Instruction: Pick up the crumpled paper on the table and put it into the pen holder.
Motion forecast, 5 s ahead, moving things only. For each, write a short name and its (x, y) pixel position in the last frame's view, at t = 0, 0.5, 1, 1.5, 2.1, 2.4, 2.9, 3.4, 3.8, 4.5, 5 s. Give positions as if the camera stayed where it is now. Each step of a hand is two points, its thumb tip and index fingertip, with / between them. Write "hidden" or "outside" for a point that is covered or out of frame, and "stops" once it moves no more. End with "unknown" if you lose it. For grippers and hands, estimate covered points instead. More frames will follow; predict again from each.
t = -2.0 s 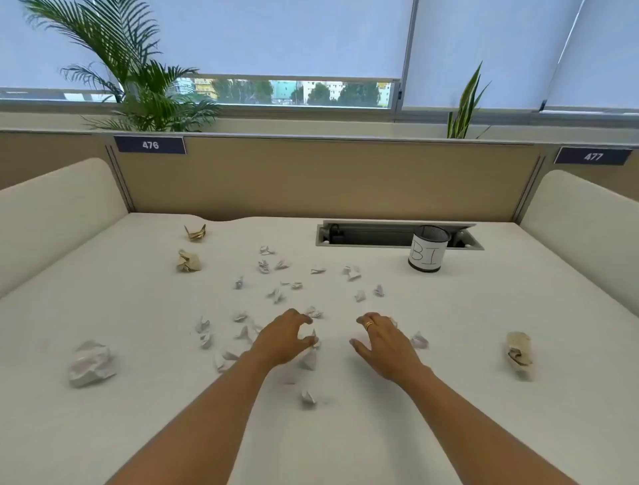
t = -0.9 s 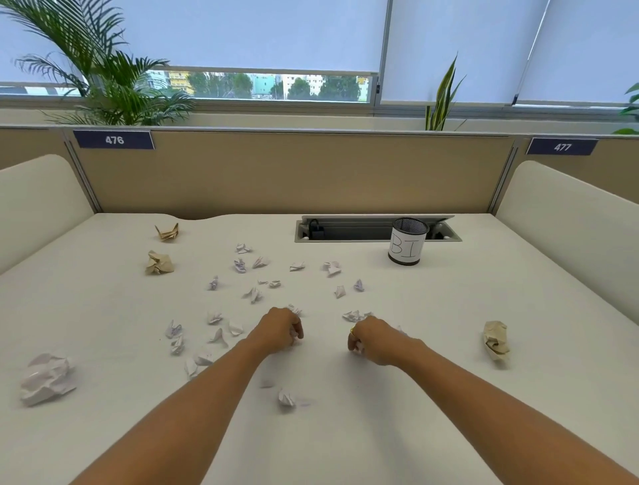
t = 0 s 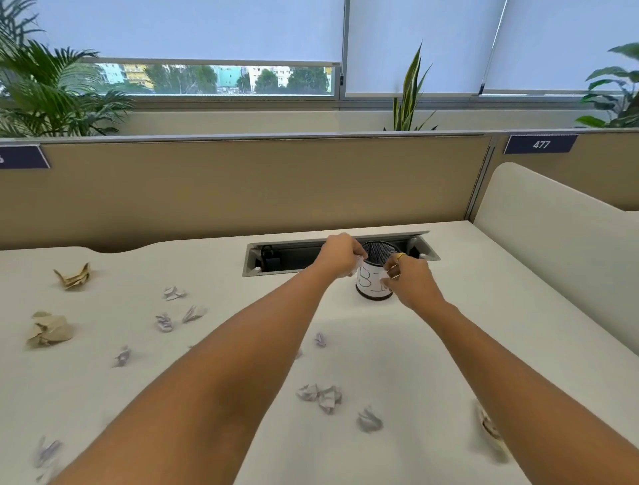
small crumpled white paper: (299, 353) (299, 353) (299, 353) (296, 342) (294, 329) (293, 322) hidden hidden hidden hidden hidden
small crumpled white paper: (369, 420) (369, 420) (369, 420) (369, 420) (369, 413) (368, 410) (389, 363) (397, 273) hidden hidden hidden
left hand: (351, 260)/(361, 259) (375, 248)/(378, 233) (345, 270)/(351, 268) (297, 343)/(297, 327) (319, 361)/(311, 318) (306, 345)/(306, 331) (305, 300)/(311, 295) (369, 245)/(370, 240) (375, 238)/(367, 223) (292, 335)/(297, 325) (285, 349)/(280, 329)
right hand: (383, 280)/(387, 270) (400, 240)/(396, 236) (386, 279)/(380, 275) (347, 368)/(356, 366) (351, 433)/(351, 397) (356, 420)/(360, 408) (386, 367)/(387, 359) (390, 277)/(398, 269) (386, 248)/(402, 236) (302, 388)/(311, 360) (309, 387)/(304, 383)

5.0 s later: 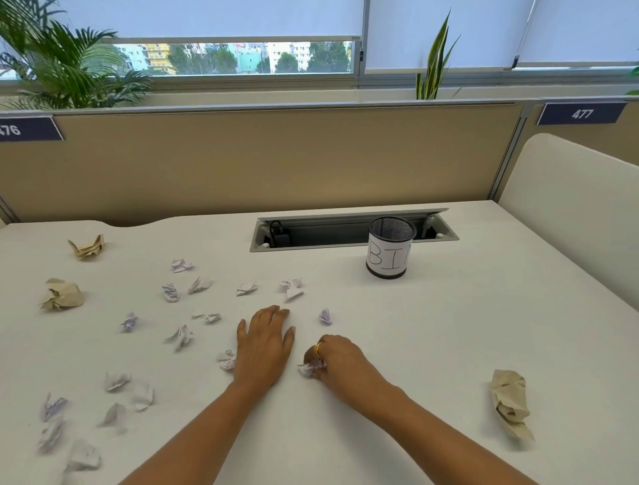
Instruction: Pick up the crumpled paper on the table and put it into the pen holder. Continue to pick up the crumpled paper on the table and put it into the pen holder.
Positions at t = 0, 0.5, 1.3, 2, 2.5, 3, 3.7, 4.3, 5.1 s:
crumpled white paper clump: (310, 368) (349, 281) hidden hidden hidden hidden hidden hidden hidden
small crumpled white paper: (292, 289) (292, 289) (292, 289) (292, 289) (299, 293) (332, 258) hidden hidden hidden
left hand: (288, 323)/(284, 304) (288, 323)/(285, 305) (288, 323)/(285, 306) (295, 296)/(293, 270) (297, 293)/(295, 286) (332, 257)/(327, 263) (391, 227)/(391, 213) (304, 317)/(303, 306) (225, 328)/(224, 329)
right hand: (311, 361)/(306, 358) (349, 284)/(344, 275) (391, 216)/(389, 213) (375, 306)/(373, 302) (375, 304)/(374, 302) (375, 303)/(375, 304) (375, 304)/(374, 302) (354, 306)/(359, 295) (246, 303)/(242, 281)

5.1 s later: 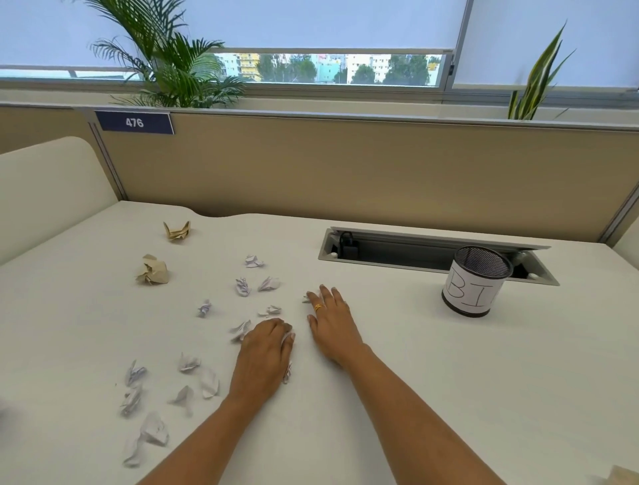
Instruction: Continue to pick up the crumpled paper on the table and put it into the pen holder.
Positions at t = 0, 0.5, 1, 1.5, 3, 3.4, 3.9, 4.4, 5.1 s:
small crumpled white paper: (307, 298) (314, 317) (358, 336) (450, 265) hidden hidden hidden hidden hidden
small crumpled white paper: (241, 330) (241, 330) (241, 330) (241, 330) (241, 330) (259, 343) (283, 359) (371, 316) (476, 254)
left hand: (291, 334)/(288, 334) (293, 332)/(289, 328) (318, 327)/(307, 332) (348, 372)/(339, 350) (302, 348)/(286, 317) (265, 342)/(255, 328) (285, 351)/(291, 350) (382, 307)/(379, 305) (482, 243)/(480, 234)
right hand: (312, 312)/(310, 288) (321, 320)/(314, 313) (369, 337)/(358, 335) (463, 265)/(452, 264) (429, 352)/(421, 351) (430, 353)/(422, 352) (435, 352)/(425, 350) (435, 351)/(425, 350) (434, 345)/(425, 343)

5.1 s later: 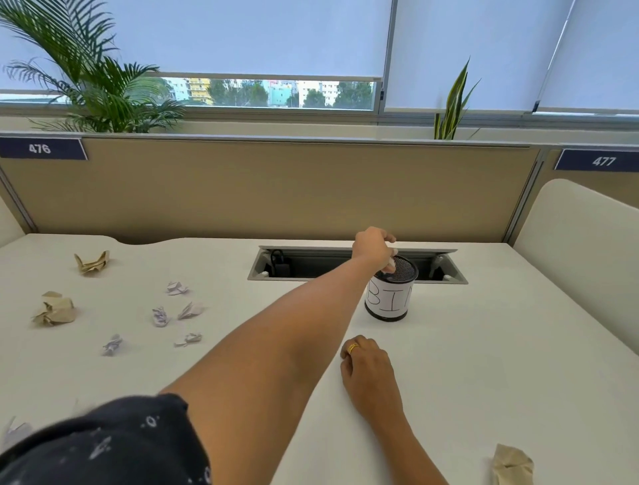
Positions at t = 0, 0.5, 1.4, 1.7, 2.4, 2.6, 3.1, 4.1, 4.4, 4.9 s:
small crumpled white paper: (190, 339) (190, 339) (190, 339) (190, 339) hidden hidden hidden (240, 395) (286, 385) (383, 289)
left hand: (389, 251)/(389, 243) (374, 254)/(376, 253) (181, 380)/(176, 359) (179, 383)/(165, 365) (174, 383)/(167, 385) (180, 401)/(168, 386) (183, 404)/(172, 390) (119, 359)/(135, 356) (194, 343)/(209, 340) (343, 274)/(355, 277)
right hand: (351, 353)/(344, 353) (351, 353)/(344, 353) (342, 360)/(341, 356) (265, 366)/(273, 347) (183, 360)/(172, 336) (186, 362)/(182, 341) (218, 379)/(201, 369) (244, 390)/(249, 390) (291, 380)/(297, 386) (388, 288)/(377, 286)

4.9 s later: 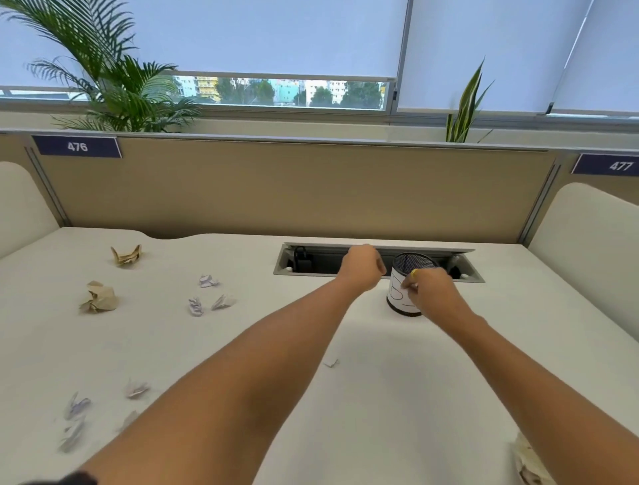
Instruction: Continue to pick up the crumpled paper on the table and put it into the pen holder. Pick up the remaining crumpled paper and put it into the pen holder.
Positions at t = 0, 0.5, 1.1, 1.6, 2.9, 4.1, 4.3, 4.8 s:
small crumpled white paper: (407, 285) (414, 268) hidden hidden hidden hidden hidden hidden
pair of crumpled white papers: (209, 305) (209, 305) (209, 305) (209, 305) (209, 305) (270, 310) (302, 301) (420, 259)
left hand: (371, 270)/(382, 273) (400, 258)/(410, 251) (328, 289)/(331, 286) (313, 318)/(312, 303) (295, 325)/(285, 304) (266, 305)/(267, 305) (297, 294)/(302, 294) (411, 254)/(419, 256)
right hand: (413, 283)/(402, 282) (420, 257)/(429, 245) (345, 334)/(340, 327) (337, 355)/(327, 355) (374, 334)/(367, 324) (377, 335)/(370, 325) (380, 335)/(373, 325) (381, 336)/(375, 324)

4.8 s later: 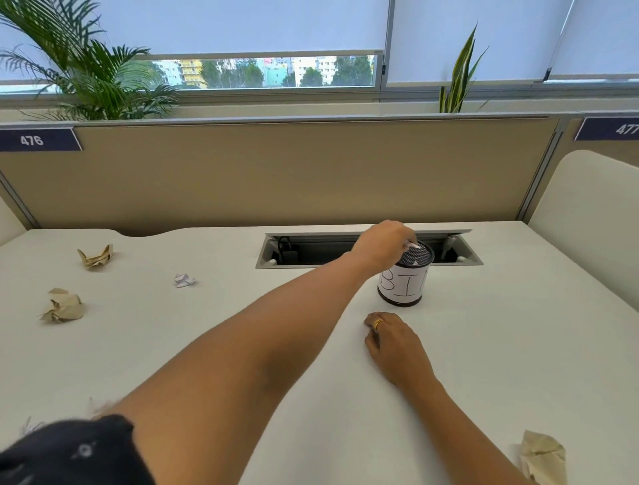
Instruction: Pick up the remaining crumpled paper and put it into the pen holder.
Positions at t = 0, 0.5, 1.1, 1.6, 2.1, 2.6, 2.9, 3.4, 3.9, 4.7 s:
pair of crumpled white papers: (410, 245) (407, 262) hidden hidden hidden hidden hidden hidden hidden hidden
small crumpled white paper: (185, 280) (185, 280) (185, 280) (214, 281) (243, 281) (383, 239) hidden hidden hidden hidden
left hand: (401, 240)/(410, 241) (392, 235)/(400, 222) (214, 280)/(206, 264) (196, 290)/(191, 277) (239, 283)/(245, 284) (378, 240)/(378, 243) (398, 248)/(406, 236) (364, 284)/(367, 271) (247, 385)/(254, 379) outside
right hand: (371, 331)/(365, 317) (373, 331)/(365, 317) (373, 332)/(366, 321) (373, 333)/(366, 322) (369, 331)/(362, 320) (373, 331)/(366, 319) (372, 331)/(365, 318) (374, 329)/(367, 318) (342, 384)/(342, 364) outside

